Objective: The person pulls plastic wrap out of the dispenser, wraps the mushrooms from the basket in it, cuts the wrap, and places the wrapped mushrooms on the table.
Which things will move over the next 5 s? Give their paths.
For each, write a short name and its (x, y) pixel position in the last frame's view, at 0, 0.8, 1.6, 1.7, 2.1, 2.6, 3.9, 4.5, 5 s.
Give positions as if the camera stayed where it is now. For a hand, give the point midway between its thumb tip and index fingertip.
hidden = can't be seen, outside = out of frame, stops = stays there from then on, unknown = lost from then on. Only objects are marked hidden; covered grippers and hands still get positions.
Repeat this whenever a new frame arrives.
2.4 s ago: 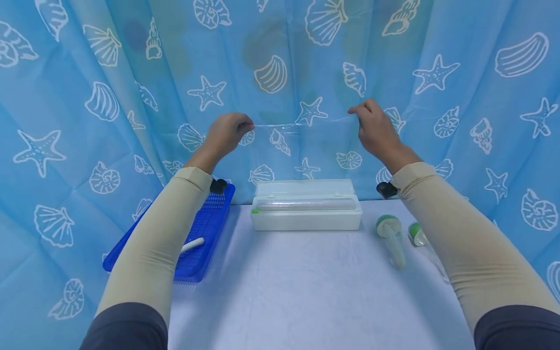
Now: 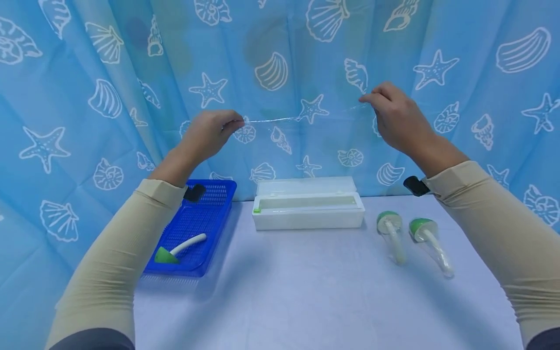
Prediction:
clear plastic wrap sheet: (305, 156) (312, 159) (319, 232) (319, 245) (315, 279) (316, 281) (309, 280) stops
left hand: (250, 126) (263, 135) (266, 259) (264, 277) (270, 326) (272, 336) (207, 254) (191, 230) (196, 239)
right hand: (368, 107) (386, 110) (408, 237) (400, 264) (386, 327) (380, 338) (371, 275) (362, 202) (362, 194)

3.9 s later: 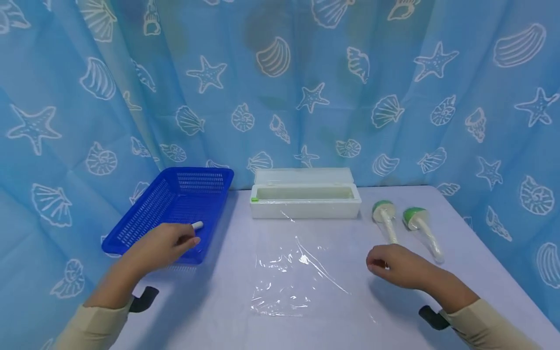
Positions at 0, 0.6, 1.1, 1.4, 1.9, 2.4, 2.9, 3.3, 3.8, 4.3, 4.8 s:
green-capped mushroom: (195, 226) (195, 226) (195, 226) (193, 223) (194, 211) (191, 200) (222, 193) (259, 202) (294, 233) (318, 256) (328, 273)
left hand: (206, 242) (188, 219) (192, 228) (192, 233) (193, 221) (196, 204) (230, 196) (261, 206) (294, 234) (312, 254) (319, 267)
right hand: (368, 264) (359, 193) (359, 185) stops

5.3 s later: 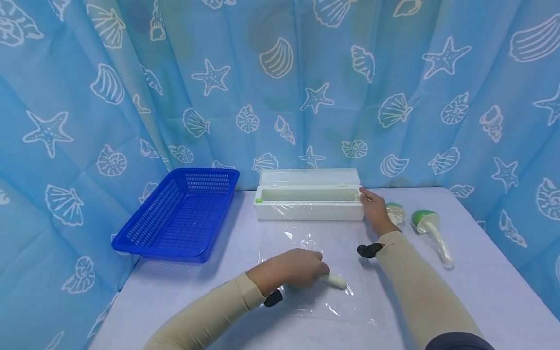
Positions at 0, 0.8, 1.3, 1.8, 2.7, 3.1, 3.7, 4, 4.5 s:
clear plastic wrap sheet: (321, 291) (321, 291) (321, 291) (321, 291) (309, 278) (311, 274) (309, 259) (311, 254) (313, 247)
green-capped mushroom: (326, 279) (316, 282) (314, 283) (309, 282) (309, 282) (309, 282) (310, 276) (311, 272) (311, 264)
left hand: (323, 272) (319, 278) (321, 271) (285, 251) (265, 303) (265, 301) (265, 279) (270, 262) (273, 260)
right hand: (363, 190) (363, 190) (363, 190) (358, 189) (363, 321) (364, 310) (362, 278) (353, 260) (352, 262)

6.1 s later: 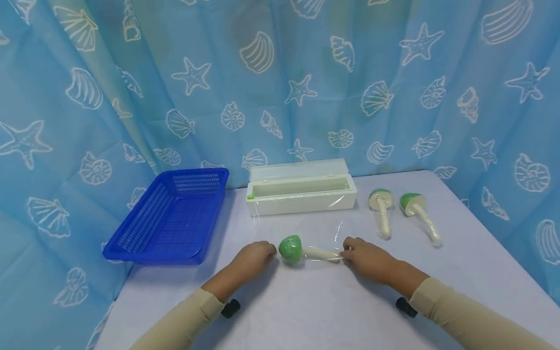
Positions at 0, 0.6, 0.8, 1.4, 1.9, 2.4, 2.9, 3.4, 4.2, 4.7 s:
clear plastic wrap sheet: (307, 236) (306, 228) (306, 226) (304, 224) (304, 221) (304, 214) stops
green-capped mushroom: (308, 252) (303, 238) (302, 234) (304, 230) (304, 226) (303, 213) (303, 212) (304, 218) (303, 211) (303, 211)
left hand: (278, 253) (277, 241) (277, 235) (280, 228) (280, 224) (282, 218) (280, 219) (279, 220) (280, 213) (280, 214)
right hand: (344, 255) (342, 235) (342, 231) (335, 229) (329, 231) (333, 215) (342, 213) (330, 212) (336, 208) (332, 210)

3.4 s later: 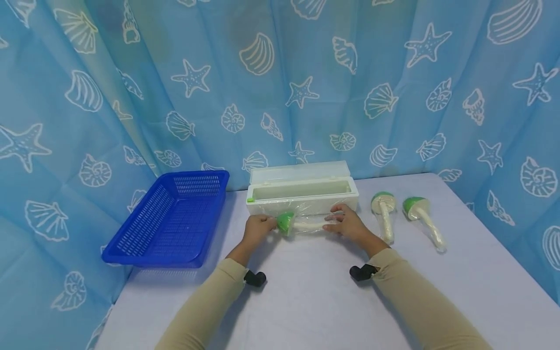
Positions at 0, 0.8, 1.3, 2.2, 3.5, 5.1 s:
green-capped mushroom: (303, 224) (302, 217) (301, 217) (277, 218) stops
green slide cutter of the wrap dispenser: (250, 200) (250, 200) (250, 200) (250, 200) (250, 200) (300, 196)
left hand: (279, 223) (280, 216) (281, 217) (263, 211) (266, 200) (266, 202)
right hand: (331, 216) (337, 211) (333, 214) (344, 197) (259, 196) (306, 194)

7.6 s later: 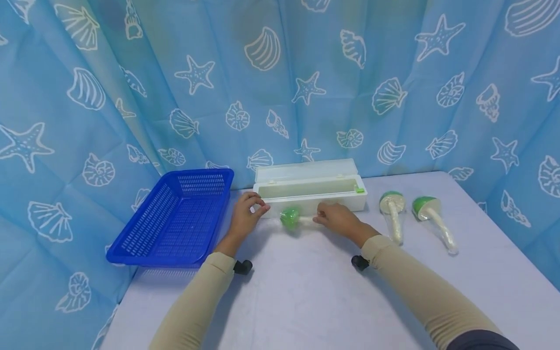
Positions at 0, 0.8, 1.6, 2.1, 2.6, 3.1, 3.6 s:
left hand: (273, 205) (284, 209) (302, 214) (297, 209) (296, 206) (298, 205) (288, 197)
right hand: (319, 216) (313, 219) (316, 215) (329, 199) (308, 215) (316, 226) (314, 222)

